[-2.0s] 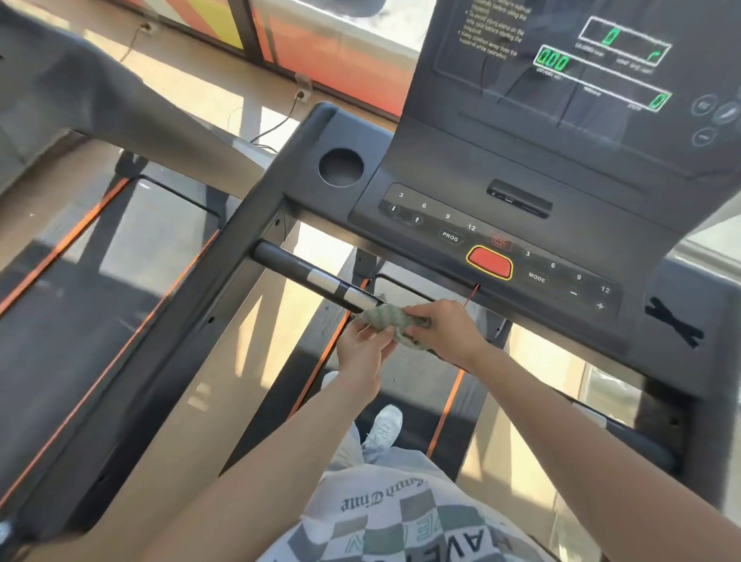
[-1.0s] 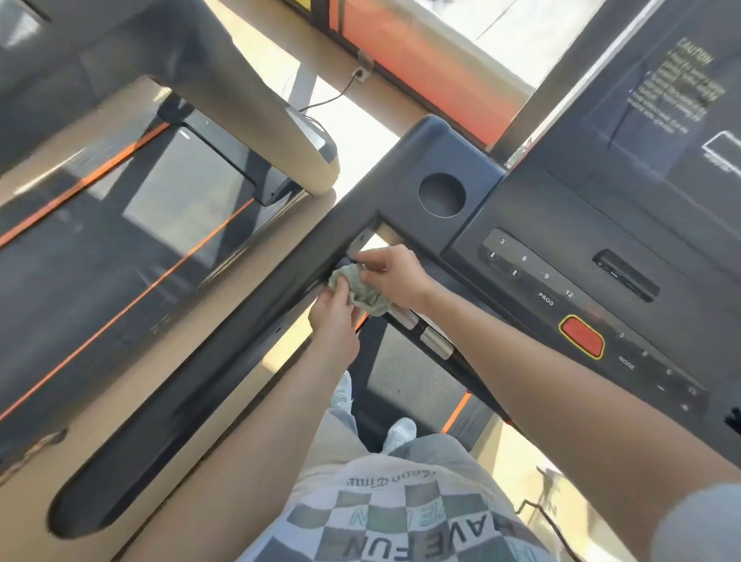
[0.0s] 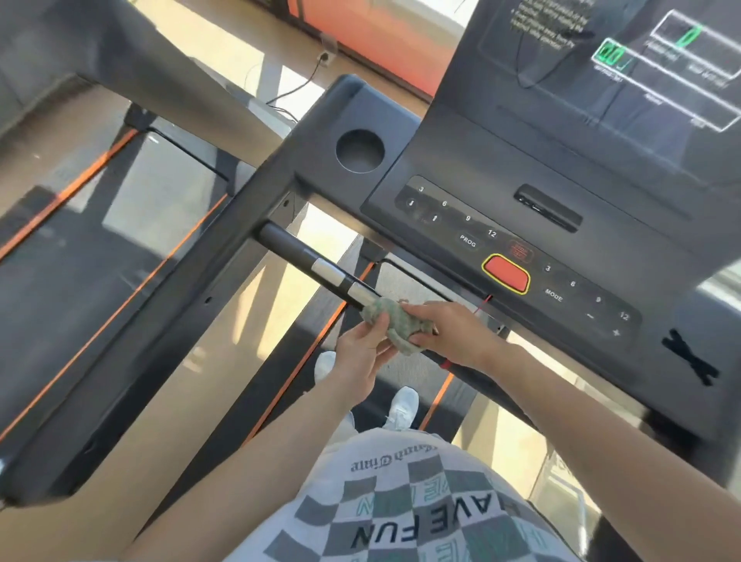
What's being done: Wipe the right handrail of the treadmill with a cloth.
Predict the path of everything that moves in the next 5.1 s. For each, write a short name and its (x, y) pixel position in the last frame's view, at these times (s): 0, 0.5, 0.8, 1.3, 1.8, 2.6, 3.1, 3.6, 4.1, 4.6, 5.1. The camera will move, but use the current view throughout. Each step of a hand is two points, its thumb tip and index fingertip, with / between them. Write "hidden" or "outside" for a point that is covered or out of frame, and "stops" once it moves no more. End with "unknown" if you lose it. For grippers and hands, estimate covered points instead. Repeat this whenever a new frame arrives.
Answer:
green and white patterned cloth: (396, 322) (422, 341) (401, 325) (308, 264) (288, 253) (431, 387) (486, 380) (477, 374) (535, 415) (559, 433) (552, 424)
left hand: (388, 315)/(395, 316) (417, 337)/(426, 341) (389, 318)/(397, 319) (293, 255)/(304, 257) (266, 243)/(281, 247) (437, 365)/(431, 359) (509, 364)/(516, 327) (491, 371)/(499, 365) (560, 416)/(551, 414) (574, 440)/(591, 429) (567, 430)/(577, 429)
right hand: (411, 336)/(400, 304) (441, 353)/(436, 331) (420, 331)/(413, 318) (321, 269)/(318, 246) (292, 255)/(289, 227) (447, 403)/(449, 393) (487, 403)/(477, 396) (484, 382)/(475, 366) (556, 431)/(546, 419) (574, 445)/(568, 431) (571, 443)/(563, 430)

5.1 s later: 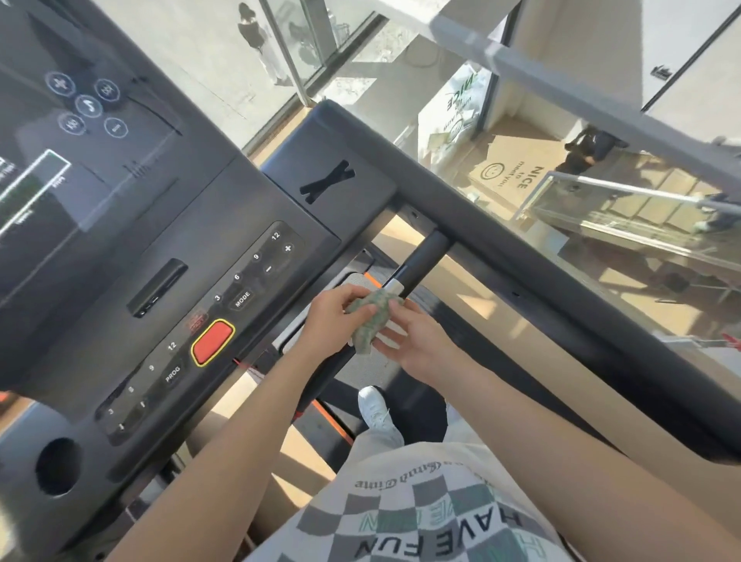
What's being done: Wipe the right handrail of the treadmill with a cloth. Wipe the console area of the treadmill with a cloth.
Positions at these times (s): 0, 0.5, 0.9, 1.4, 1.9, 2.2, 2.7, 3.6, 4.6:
green and white patterned cloth: (369, 317) (411, 277) (422, 265) (422, 265) (351, 347) (334, 367) (392, 273) (349, 171) (337, 168)
left hand: (373, 307)/(373, 299) (413, 257)/(408, 251) (426, 234)/(425, 237) (422, 243)/(419, 247) (348, 330)/(345, 334) (325, 358)/(325, 356) (381, 273)/(375, 266) (341, 210)/(337, 186) (328, 221)/(318, 192)
right hand: (387, 304)/(384, 300) (428, 257)/(422, 259) (431, 257)/(421, 256) (425, 266)/(426, 256) (359, 352)/(357, 345) (351, 356)/(346, 352) (411, 268)/(413, 264) (372, 190)/(360, 172) (359, 203)/(349, 189)

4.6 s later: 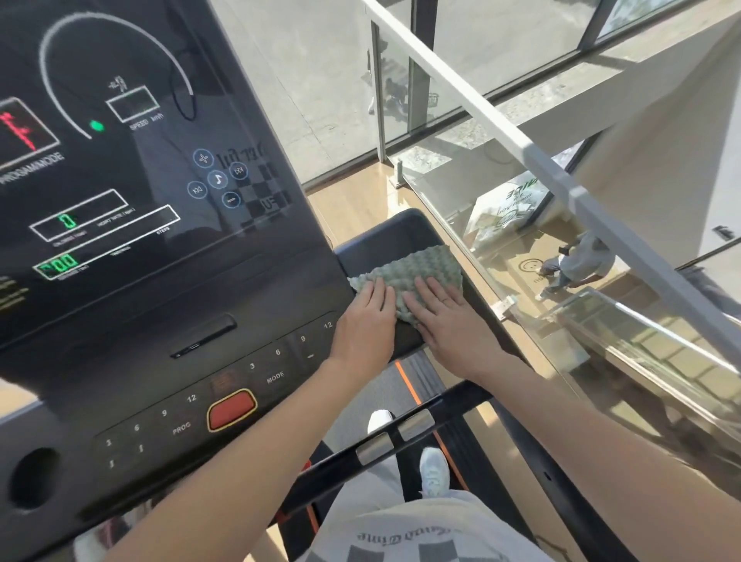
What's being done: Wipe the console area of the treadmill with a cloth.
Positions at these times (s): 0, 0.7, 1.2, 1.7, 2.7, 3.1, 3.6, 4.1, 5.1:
green and white patterned cloth: (408, 278) (432, 276) (455, 291) (508, 393) outside outside outside outside outside
left hand: (382, 323)/(381, 291) (428, 287)/(416, 257) (457, 266)/(454, 244) (513, 370)/(524, 339) outside/(679, 557) outside outside (656, 537)/(639, 518) outside
right hand: (419, 323)/(411, 299) (452, 286)/(456, 259) (452, 300)/(469, 271) (516, 409)/(545, 368) outside outside outside outside/(668, 560) outside

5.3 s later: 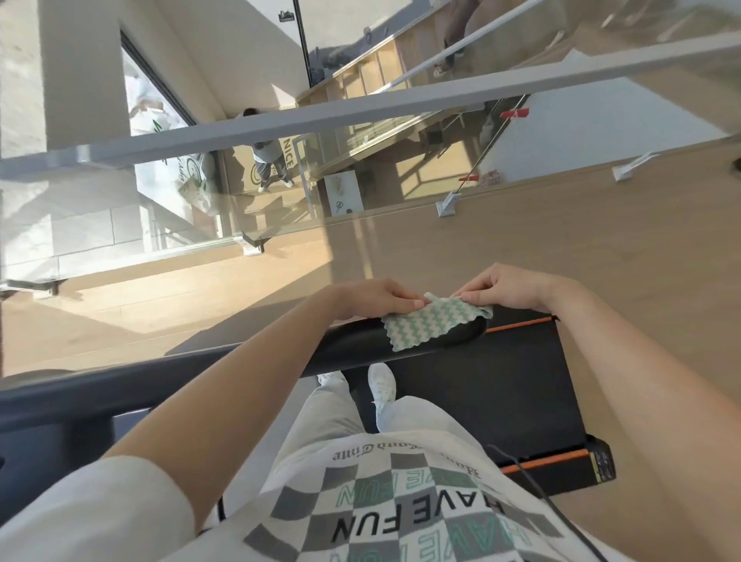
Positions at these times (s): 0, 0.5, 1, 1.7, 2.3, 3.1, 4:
green and white patterned cloth: (431, 321) (405, 332) (434, 323) (334, 346) (229, 363) (65, 389) (235, 354)
left hand: (425, 306)/(428, 308) (391, 323)/(398, 309) (428, 314)/(432, 308) (310, 348)/(327, 325) (208, 365)/(226, 342) (45, 370)/(61, 371) (209, 340)/(215, 354)
right hand: (461, 301)/(451, 303) (432, 316)/(421, 307) (459, 307)/(454, 300) (361, 339)/(347, 318) (242, 352)/(230, 341) (93, 367)/(66, 380) (258, 340)/(260, 339)

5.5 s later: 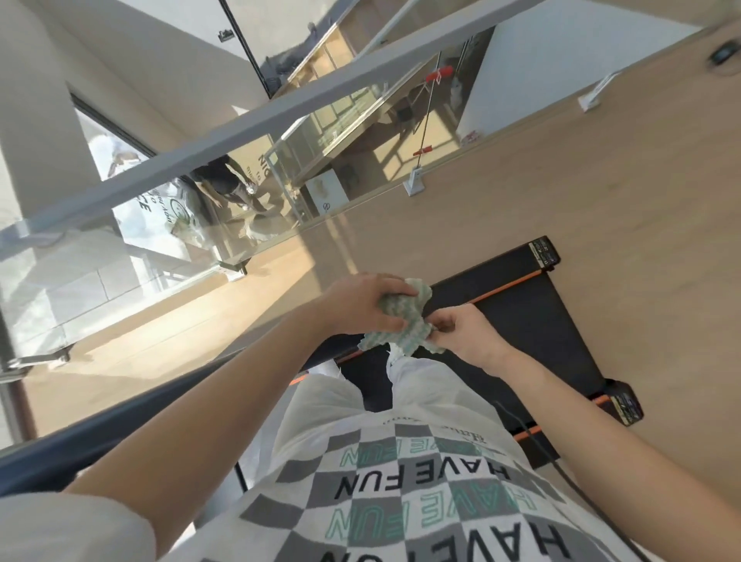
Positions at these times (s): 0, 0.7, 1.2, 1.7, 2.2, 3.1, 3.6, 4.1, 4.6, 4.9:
green and white patterned cloth: (405, 317) (400, 385) (371, 378) (382, 344) (361, 353) (409, 334) (328, 369) (250, 406) (242, 414) (225, 418)
left hand: (406, 326)/(416, 294) (370, 383)/(364, 378) (378, 426)/(388, 400) (293, 371)/(285, 343) (291, 365)/(285, 342) (291, 365)/(285, 343) (217, 395)/(206, 379) (209, 452)/(211, 442) (227, 416)/(239, 409) (206, 426)/(224, 405)
right hand: (420, 339)/(420, 339) (431, 373)/(431, 377) (382, 376)/(373, 374) (416, 330)/(389, 333) (397, 321)/(365, 329) (421, 327)/(410, 314) (367, 349)/(336, 350) (276, 388)/(259, 389) (252, 419)/(251, 414) (226, 401)/(214, 377)

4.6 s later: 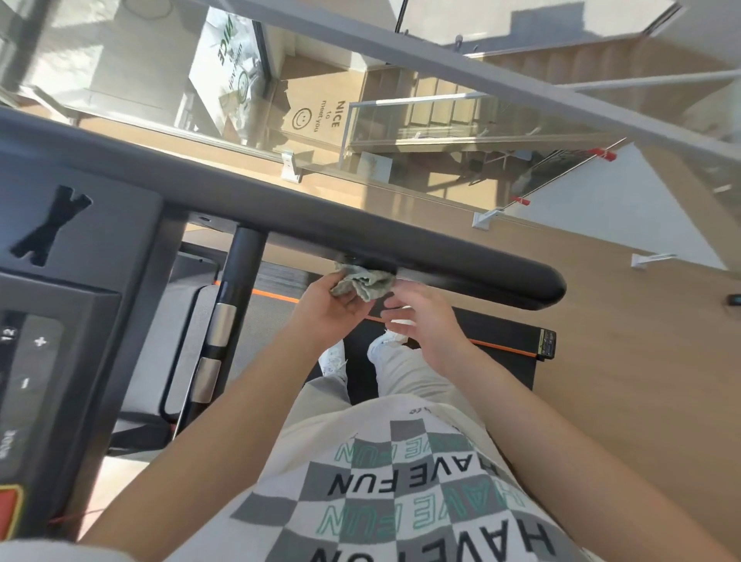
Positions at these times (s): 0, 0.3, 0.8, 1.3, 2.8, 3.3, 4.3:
green and white patterned cloth: (362, 282) (336, 275) (334, 270) (325, 268) (343, 270) (363, 279) (467, 304)
left hand: (349, 274)/(362, 275) (321, 269)/(339, 265) (302, 267)/(326, 260) (291, 270)/(313, 254) (314, 259)/(328, 253) (342, 256)/(354, 252) (458, 299)/(452, 290)
right hand: (396, 289)/(387, 286) (403, 258)/(405, 232) (399, 254)/(402, 218) (400, 253)/(404, 217) (446, 266)/(422, 224) (472, 271)/(448, 230) (485, 271)/(463, 235)

